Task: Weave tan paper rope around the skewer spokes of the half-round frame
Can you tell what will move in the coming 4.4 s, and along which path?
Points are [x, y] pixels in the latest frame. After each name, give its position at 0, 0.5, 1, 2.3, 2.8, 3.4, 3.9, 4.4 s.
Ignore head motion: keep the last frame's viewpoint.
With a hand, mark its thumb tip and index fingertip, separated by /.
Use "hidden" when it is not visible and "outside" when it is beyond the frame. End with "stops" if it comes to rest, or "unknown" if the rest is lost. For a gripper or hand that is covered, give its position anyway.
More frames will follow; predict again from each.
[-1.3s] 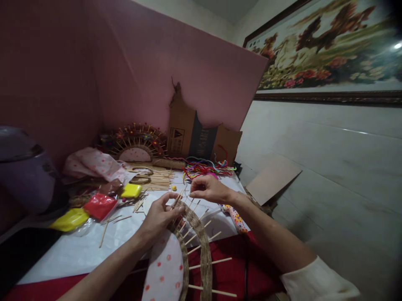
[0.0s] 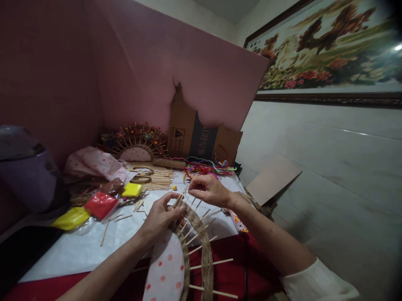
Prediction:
tan paper rope strand: [187, 189] [189, 201] [190, 203] [190, 194] [192, 194] [193, 198] [193, 200] [194, 197]
left hand: [187, 206]/[183, 200] [187, 207]/[184, 199] [187, 207]/[185, 204] [185, 204]/[184, 206] [187, 206]/[184, 203] [188, 211]/[186, 210] [188, 209]/[187, 205] [188, 209]/[187, 197]
right hand: [192, 192]/[192, 195] [197, 204]/[196, 206] [196, 205]/[195, 208] [196, 194]/[195, 197] [200, 197]/[197, 199] [204, 201]/[198, 204] [203, 204]/[197, 207] [206, 199]/[202, 203]

